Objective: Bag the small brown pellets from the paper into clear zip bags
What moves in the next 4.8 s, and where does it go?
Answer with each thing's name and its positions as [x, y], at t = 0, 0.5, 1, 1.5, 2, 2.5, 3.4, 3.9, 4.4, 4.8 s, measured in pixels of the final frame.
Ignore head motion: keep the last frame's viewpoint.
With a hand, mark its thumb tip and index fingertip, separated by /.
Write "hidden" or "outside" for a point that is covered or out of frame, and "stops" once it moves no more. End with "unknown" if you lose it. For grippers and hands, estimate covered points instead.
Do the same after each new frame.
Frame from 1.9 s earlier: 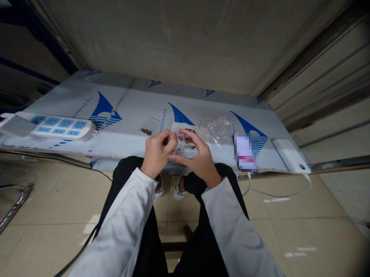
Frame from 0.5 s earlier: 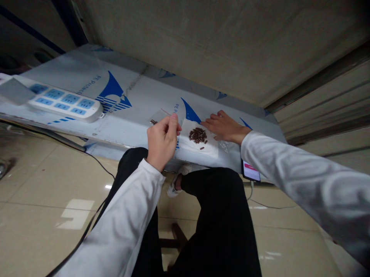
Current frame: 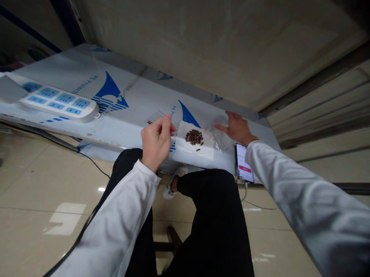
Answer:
small clear zip bag: [155, 117] [156, 120] [158, 119] [181, 133] [192, 142] [200, 148] [196, 150] [195, 150] [216, 137] [212, 138]
left hand: [168, 114]/[174, 132] [112, 114]/[137, 123] [128, 111]/[145, 123] [183, 128]/[178, 129] [197, 140]/[192, 138] [205, 146]/[198, 144] [189, 142]/[184, 153] [187, 138]/[183, 150] [175, 121]/[176, 141] [173, 119]/[176, 139]
right hand: [216, 124]/[226, 112] [159, 119]/[161, 116] [167, 116]/[164, 108] [185, 136]/[187, 127] [194, 146]/[193, 141] [202, 146]/[199, 144] [200, 153]/[195, 136] [188, 157]/[192, 137] [213, 133]/[211, 124] [203, 139]/[199, 132]

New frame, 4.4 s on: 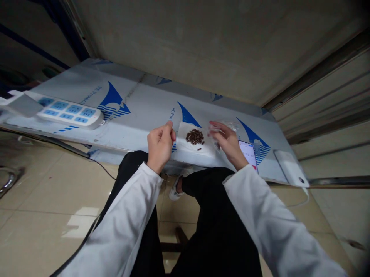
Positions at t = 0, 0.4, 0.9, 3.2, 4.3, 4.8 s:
bunch of clear zip bags: [224, 131] [224, 131] [224, 131] hidden [222, 132] [178, 106]
left hand: [171, 123]/[174, 142] [169, 121]/[174, 140] [167, 120]/[172, 138] [205, 147]/[202, 151] [202, 144]/[201, 148] [194, 152]/[194, 157]
right hand: [211, 132]/[210, 123] [203, 139]/[199, 131] [208, 137]/[200, 127] unknown

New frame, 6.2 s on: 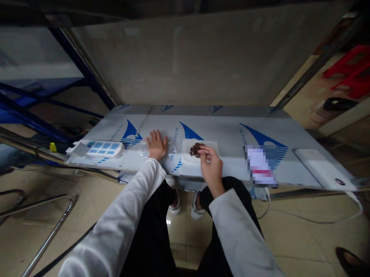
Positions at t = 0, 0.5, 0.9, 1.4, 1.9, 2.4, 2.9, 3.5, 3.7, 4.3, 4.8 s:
small clear zip bag: hidden [172, 150] [176, 160] [187, 165] [189, 173] [193, 206] [195, 201] [207, 196] [189, 168] [186, 166] [182, 163]
left hand: [166, 139]/[159, 132] [177, 150]/[171, 154] [177, 157]/[177, 159] [187, 165]/[190, 167] [188, 175]/[187, 179] [184, 195]/[182, 202] [187, 195]/[185, 201] [210, 199]/[212, 188] [199, 170]/[191, 166] [193, 165]/[187, 161] [190, 161]/[184, 158]
right hand: [203, 152]/[200, 147] [210, 157]/[206, 152] [203, 157]/[200, 154] [186, 162]/[184, 155] [195, 174]/[192, 169] [209, 204]/[214, 206] [201, 212]/[200, 194] [205, 196]/[202, 192] [212, 168]/[209, 165] [200, 158]/[199, 156] [200, 156]/[201, 155]

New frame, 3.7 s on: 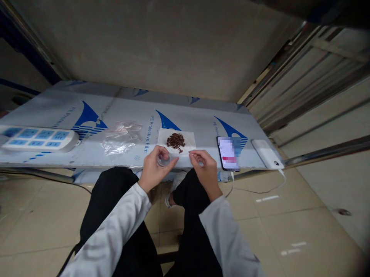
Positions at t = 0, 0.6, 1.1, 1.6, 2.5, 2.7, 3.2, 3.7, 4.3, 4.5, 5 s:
small clear zip bag: [165, 160] [163, 158] [159, 155] [161, 157] [149, 152] [149, 153] [148, 151] [155, 158] [159, 159] [160, 159] [161, 161]
left hand: [175, 161]/[167, 158] [169, 157]/[163, 152] [166, 153]/[160, 150] [167, 154]/[161, 150] [157, 145]/[155, 142] [155, 144]/[153, 142] [159, 147]/[155, 143] [163, 158]/[158, 150] [157, 153]/[157, 149] [156, 152]/[157, 153] [158, 152]/[158, 155]
right hand: [188, 158]/[186, 156] [176, 149]/[175, 147] [176, 147]/[177, 146] [177, 145]/[178, 145] [184, 144]/[179, 142] [186, 144]/[180, 142] [185, 141]/[182, 139] [155, 157]/[148, 155] [162, 154]/[165, 151] [162, 154]/[166, 145] [161, 154]/[164, 154]

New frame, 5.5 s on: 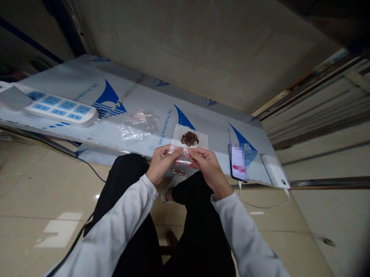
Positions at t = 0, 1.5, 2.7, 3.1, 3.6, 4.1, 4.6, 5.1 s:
small clear zip bag: [183, 162] [212, 140] stops
small clear zip bag: hidden [150, 131] [170, 153] [183, 164] [190, 169] [179, 161] [182, 156] [179, 159]
left hand: [186, 150]/[184, 153] [135, 137]/[150, 148] [171, 149]/[171, 148] [183, 163]/[180, 169] [190, 172]/[193, 161] [190, 164]/[183, 153] [189, 159]/[185, 151] [186, 159]/[186, 153]
right hand: [188, 149]/[187, 153] [149, 128]/[152, 127] [174, 154]/[169, 153] [188, 162]/[180, 160] [188, 170]/[186, 166] [193, 145]/[192, 143] [191, 149]/[189, 147] [183, 156]/[177, 156]

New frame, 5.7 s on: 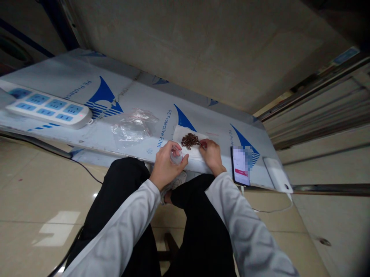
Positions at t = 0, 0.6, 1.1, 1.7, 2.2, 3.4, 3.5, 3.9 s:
small clear zip bag: [176, 157] [176, 156] [177, 157] [179, 159] [176, 157] [183, 167] [185, 168] [186, 171]
left hand: [186, 156]/[180, 151] [185, 155]/[180, 150] [185, 156]/[180, 151] [187, 158]/[182, 152] [186, 156]/[180, 150] [186, 158]/[184, 159] [186, 159]/[185, 159] [189, 161]/[187, 162]
right hand: [202, 147]/[200, 142] [199, 145]/[197, 142] [198, 147]/[199, 144] [193, 151]/[190, 148] [198, 142]/[198, 141] [189, 164]/[191, 154] [187, 163]/[188, 160] [190, 166]/[190, 164]

